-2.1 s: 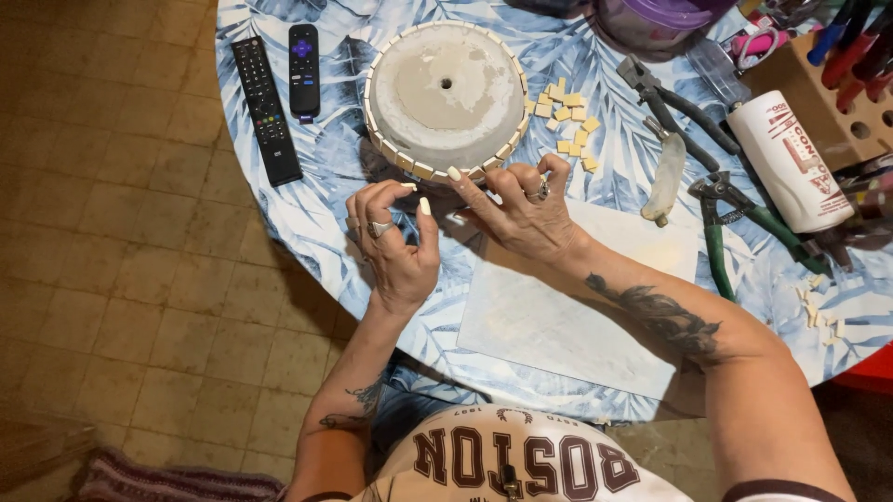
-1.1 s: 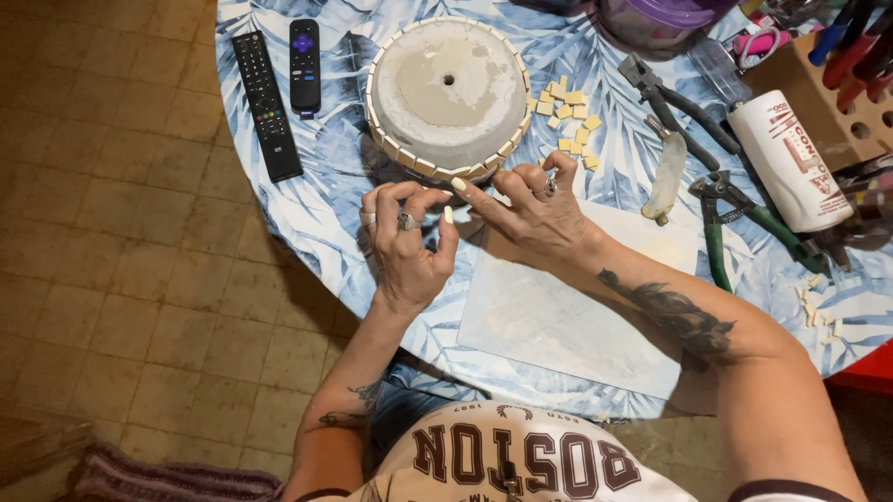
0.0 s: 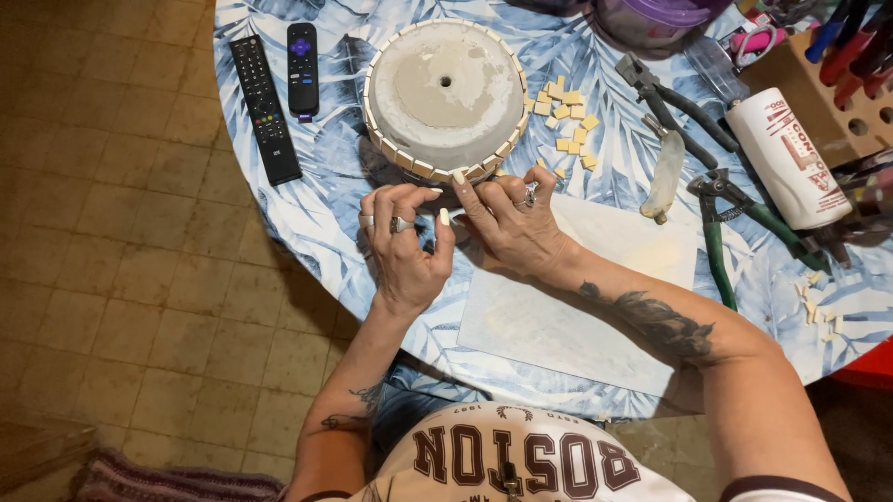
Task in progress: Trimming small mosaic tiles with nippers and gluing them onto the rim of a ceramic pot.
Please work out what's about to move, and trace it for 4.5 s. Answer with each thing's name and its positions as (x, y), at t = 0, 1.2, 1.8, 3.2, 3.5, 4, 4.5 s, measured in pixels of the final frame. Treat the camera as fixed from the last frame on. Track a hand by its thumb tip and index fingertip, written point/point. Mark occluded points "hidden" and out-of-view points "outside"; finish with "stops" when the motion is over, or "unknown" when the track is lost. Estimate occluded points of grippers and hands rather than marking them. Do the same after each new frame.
small cream mosaic tile: hidden hidden hidden hidden (567, 217) (568, 261) (591, 199)
left hand: (442, 213)/(439, 195) (450, 217)/(454, 185) (530, 275)/(538, 255) (548, 284)/(547, 264) (556, 268)/(552, 231) (570, 272)/(572, 253) (558, 270)/(554, 244)
right hand: (466, 213)/(450, 177) (485, 212)/(480, 181) (612, 181)/(609, 169) (550, 164)/(559, 163) (568, 209)/(582, 195) (570, 254)/(583, 241) (595, 200)/(598, 190)

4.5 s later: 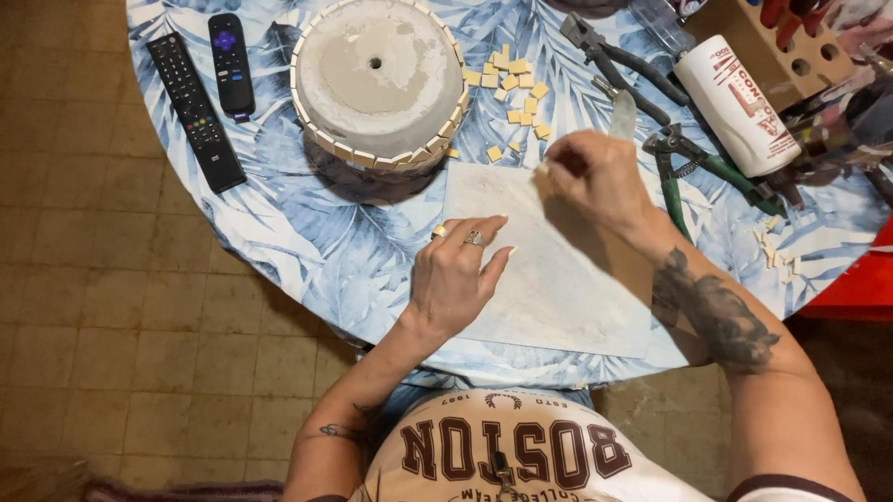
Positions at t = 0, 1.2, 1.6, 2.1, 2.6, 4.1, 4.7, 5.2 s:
small cream mosaic tile: (541, 170) (506, 219) (505, 231) (421, 205) (470, 206) hidden hidden hidden
square cream mosaic tile: (494, 152) (494, 152) (494, 152) (494, 152) (494, 152) (420, 155) (391, 156) (466, 175)
left hand: (510, 249)/(502, 223) (504, 245)/(496, 213) (500, 239)/(499, 224) (427, 210)/(419, 192) (424, 214)/(416, 193) (390, 212)/(365, 178) (379, 202)/(315, 157) (331, 194)/(286, 128)
right hand: (545, 171)/(547, 161) (514, 223)/(508, 205) (514, 234)/(511, 214) (427, 200)/(426, 195) (483, 203)/(478, 189) (427, 150)/(419, 145) (400, 149)/(397, 146) (476, 168)/(478, 164)

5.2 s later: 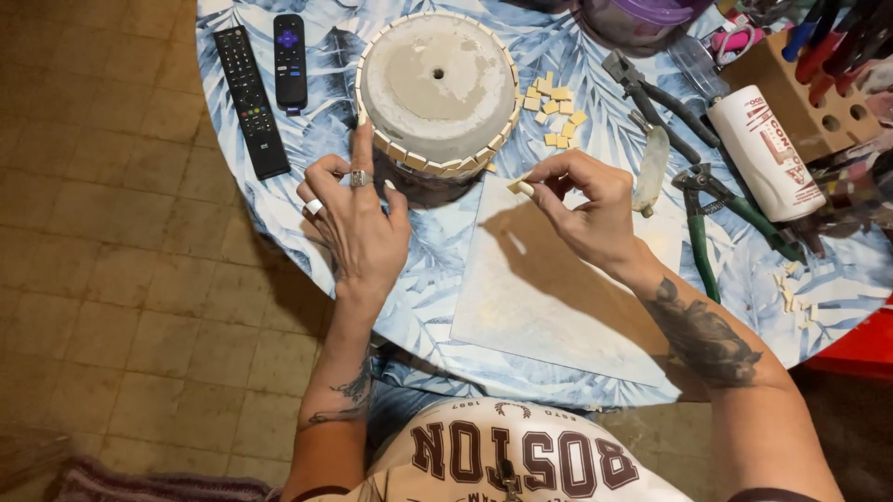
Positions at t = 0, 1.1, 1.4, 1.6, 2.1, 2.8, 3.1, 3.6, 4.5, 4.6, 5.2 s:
square cream mosaic tile: (515, 187) (548, 153) (552, 163) (552, 171) (555, 178) (526, 232) (534, 228) (545, 247) hidden hidden (581, 202)
left hand: (385, 190)/(359, 123) (421, 199)/(354, 135) (409, 195)/(356, 126) (390, 192)/(363, 114) (393, 201)/(374, 134) (527, 244)/(531, 220) (535, 237)/(536, 219) (542, 253)/(541, 237) (554, 172)/(563, 163) (556, 178)/(569, 155) (579, 209)/(587, 194)
right hand: (529, 181)/(532, 177) (555, 160)/(552, 142) (554, 174)/(554, 149) (553, 183)/(554, 158) (558, 189)/(558, 166) (537, 233)/(537, 201) (546, 223)/(547, 201) (555, 250)/(556, 232) (596, 165)/(598, 163) (601, 164)/(602, 163) (596, 194)/(605, 183)

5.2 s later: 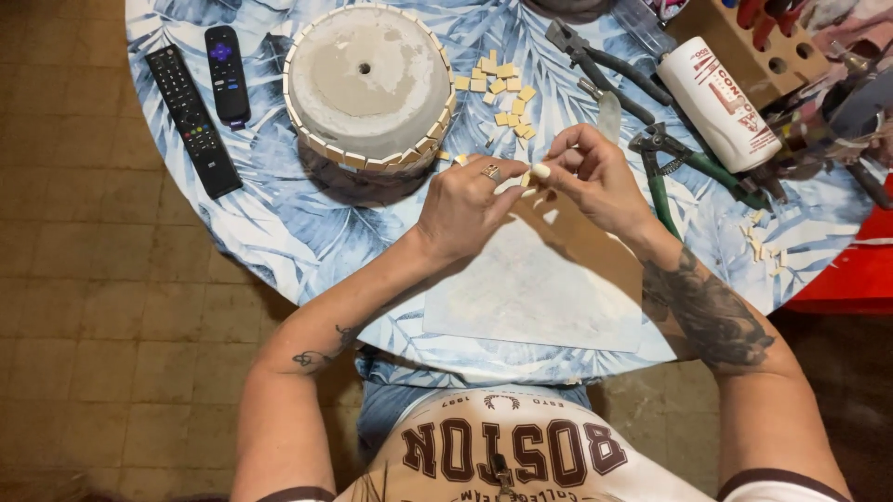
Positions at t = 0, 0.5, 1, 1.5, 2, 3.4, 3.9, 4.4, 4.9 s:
green-handled tile nippers: (677, 167) (677, 167) (677, 167) (677, 167) (677, 167) (677, 167) (690, 167) (707, 169) (726, 186)
square cream mosaic tile: (526, 179) (528, 193) (528, 200) (527, 202) (523, 205) (569, 210) hidden hidden hidden
left hand: (522, 186)/(527, 170) (526, 201)/(525, 186) (524, 211)/(524, 195) (524, 211)/(525, 193) (523, 211)/(528, 193) (564, 208)/(563, 206) (539, 171)/(533, 193) (546, 166)/(535, 188) (544, 170)/(526, 188)
right hand: (539, 169)/(547, 156) (534, 186)/(520, 201) (532, 193)/(514, 204) (534, 193)/(527, 204) (526, 202)/(522, 206) (603, 213)/(593, 200) (691, 186)/(708, 192) (699, 190)/(727, 158) (714, 217)/(713, 193)

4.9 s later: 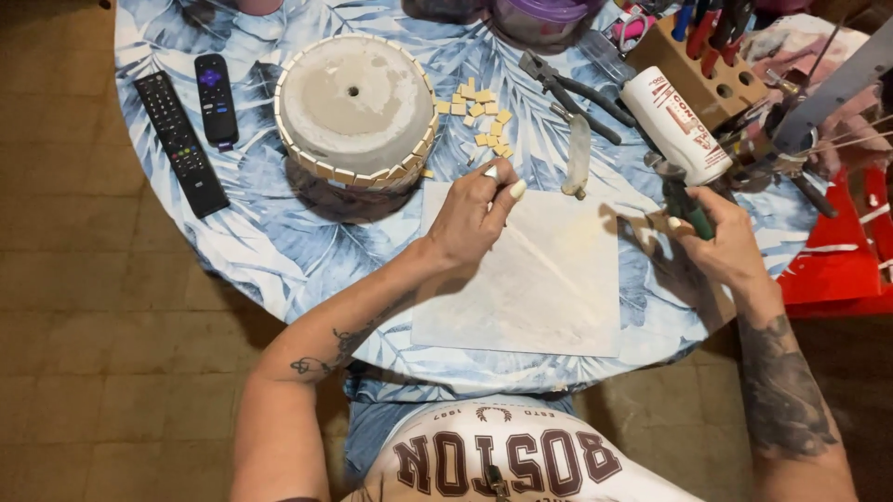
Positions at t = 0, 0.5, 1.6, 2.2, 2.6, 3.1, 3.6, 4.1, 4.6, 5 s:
green-handled tile nippers: (684, 198) (590, 192) (579, 195) (571, 198) (568, 199) (566, 198) (567, 203) (591, 170) (577, 171) (564, 184)
square cream mosaic tile: hidden (544, 175) (530, 181) (523, 183) (519, 183) (519, 182) (517, 185) (528, 194) (527, 198) (535, 210)
left hand: (518, 183)/(503, 200) (537, 167)/(532, 184) (519, 168)/(517, 189) (516, 178)/(512, 195) (511, 177)/(508, 193) (511, 179)/(509, 197) (510, 180)/(505, 201) (522, 184)/(526, 204) (526, 189)/(536, 216) (530, 208)/(524, 229)
right hand: (675, 225)/(673, 204) (616, 211)/(609, 192) (605, 213)/(608, 205) (601, 218)/(602, 209) (594, 217)/(585, 200) (587, 217)/(585, 198) (590, 221)/(589, 209) (551, 215)/(558, 191) (545, 203)/(546, 185) (546, 214)/(541, 198)

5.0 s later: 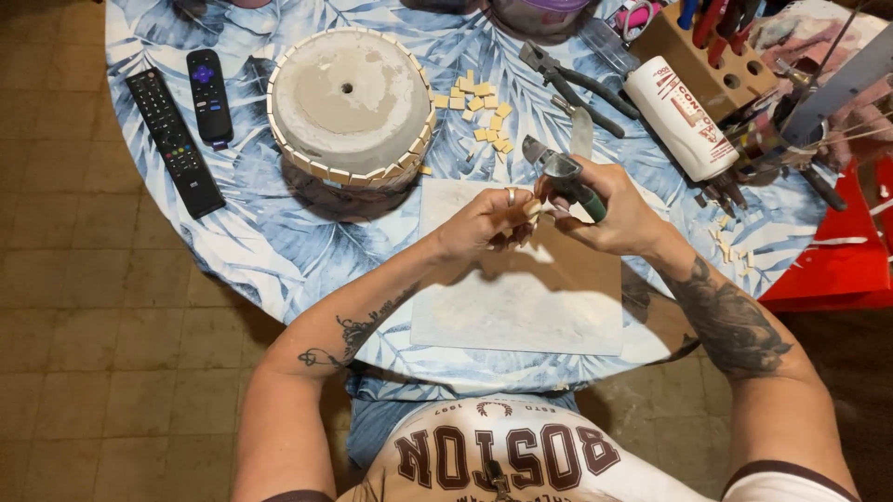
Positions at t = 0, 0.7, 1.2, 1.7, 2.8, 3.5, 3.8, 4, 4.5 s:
green-handled tile nippers: (569, 181) (572, 204) (569, 205) (570, 206) stops
square cream mosaic tile: (539, 206) (521, 189) (521, 190) (523, 190) (524, 196) stops
left hand: (533, 204)/(527, 226) (516, 174)/(510, 198) (516, 175)/(507, 198) (517, 178)/(510, 200) (518, 184)/(513, 204) stops
right hand: (550, 211)/(545, 195) (603, 229)/(587, 205) (600, 230)/(586, 205) (601, 230)/(590, 211) stops

